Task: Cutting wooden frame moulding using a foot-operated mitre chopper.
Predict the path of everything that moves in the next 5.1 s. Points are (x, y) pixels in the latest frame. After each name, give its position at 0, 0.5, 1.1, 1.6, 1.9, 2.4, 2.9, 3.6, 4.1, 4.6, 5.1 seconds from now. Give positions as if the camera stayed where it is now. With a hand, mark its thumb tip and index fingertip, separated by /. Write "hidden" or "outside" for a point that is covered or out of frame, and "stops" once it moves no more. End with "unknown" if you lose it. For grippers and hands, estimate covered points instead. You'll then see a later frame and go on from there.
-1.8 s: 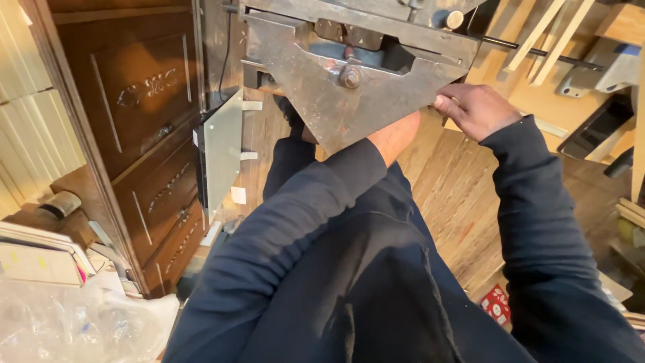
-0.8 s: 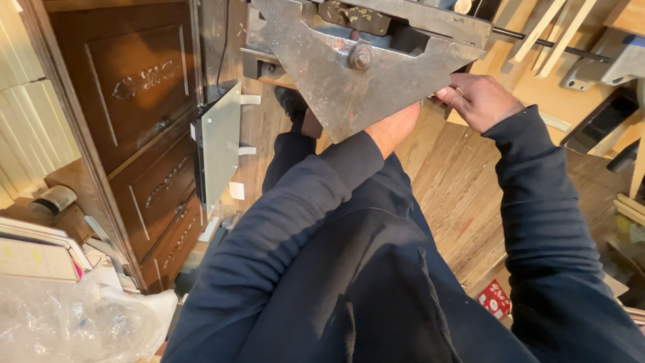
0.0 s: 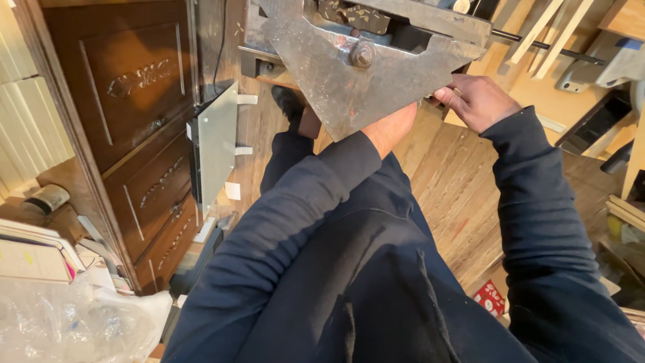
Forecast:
left hand: (408, 95)/(406, 95) (412, 96)/(410, 90) (407, 101)/(405, 92) (403, 99)/(402, 79) (397, 96)/(397, 75) (406, 91)/(410, 77) (401, 90)/(401, 88) stops
right hand: (437, 94)/(437, 94) (446, 94)/(445, 97) (447, 96)/(447, 103) (443, 101)/(440, 105) (439, 94)/(439, 98) (442, 94)/(455, 104) (439, 91)/(437, 94) (440, 90)/(438, 93) (441, 91)/(439, 93) (440, 89)/(438, 89) (435, 93)/(433, 90)

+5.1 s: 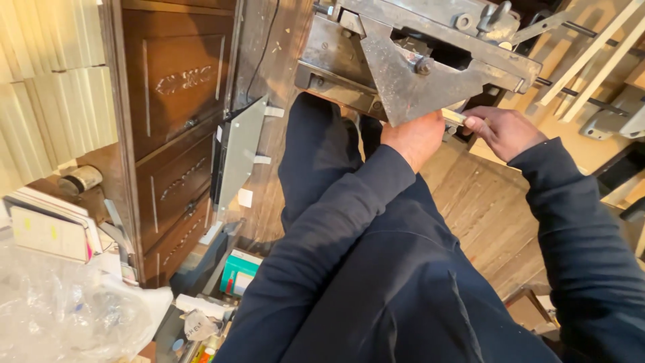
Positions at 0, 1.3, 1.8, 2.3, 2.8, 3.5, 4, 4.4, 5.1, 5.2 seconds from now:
right hand: (468, 121)/(465, 119) (470, 121)/(469, 122) (471, 121)/(468, 118) (472, 121)/(469, 121) (480, 125)/(476, 128) (480, 122)/(478, 126) (480, 124)/(478, 128) (479, 123)/(477, 128) (477, 118)/(474, 120) (477, 120)/(474, 121)

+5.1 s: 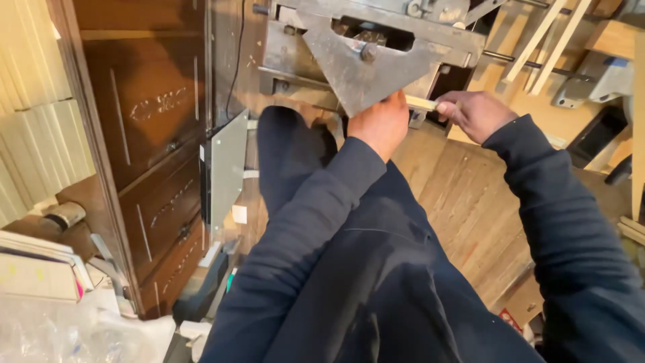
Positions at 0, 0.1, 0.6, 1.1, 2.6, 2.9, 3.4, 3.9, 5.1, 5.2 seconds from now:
short wooden moulding strip: (418, 104) (419, 96) (421, 105) (446, 162) (321, 192) (319, 194) (328, 203) (342, 191) (416, 192) (417, 198)
short wooden moulding strip: (421, 102) (422, 94) (426, 103) (466, 158) hidden hidden (337, 217) (426, 182) (489, 76) (489, 76)
long wooden moulding strip: (639, 136) (639, 136) (639, 136) (639, 136) hidden hidden hidden hidden (612, 133) (586, 144)
left hand: (395, 98)/(392, 89) (394, 98)/(392, 89) (397, 100)/(396, 95) (400, 123)/(402, 117) (322, 161)/(324, 144) (321, 159)/(323, 139) (343, 196)/(353, 188) (352, 172)/(360, 184) (403, 210)/(386, 198) (400, 206)/(386, 195)
right hand: (440, 100)/(440, 102) (440, 102)/(439, 104) (444, 108)/(444, 112) (461, 185)/(430, 195) (338, 217)/(307, 226) (338, 216)/(306, 226) (345, 235)/(349, 224) (411, 202)/(398, 199) (610, 135)/(596, 130) (569, 130)/(557, 138)

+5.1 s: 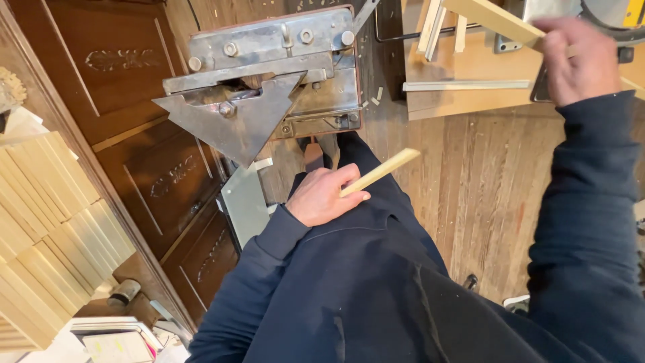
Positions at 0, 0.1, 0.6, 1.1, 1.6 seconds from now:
short wooden moulding strip: (375, 175) (379, 181) (374, 172) (351, 209) (414, 103)
long wooden moulding strip: (549, 43) (540, 63) (521, 96) (569, 146) (569, 146)
left hand: (367, 198)/(347, 190) (364, 194)/(346, 189) (363, 192)/(354, 190) (339, 208)/(356, 199) (344, 208)/(350, 191)
right hand: (570, 41)/(559, 40) (531, 50)/(528, 63) (511, 79)/(504, 78) (467, 182)/(450, 178) (422, 145)/(417, 144)

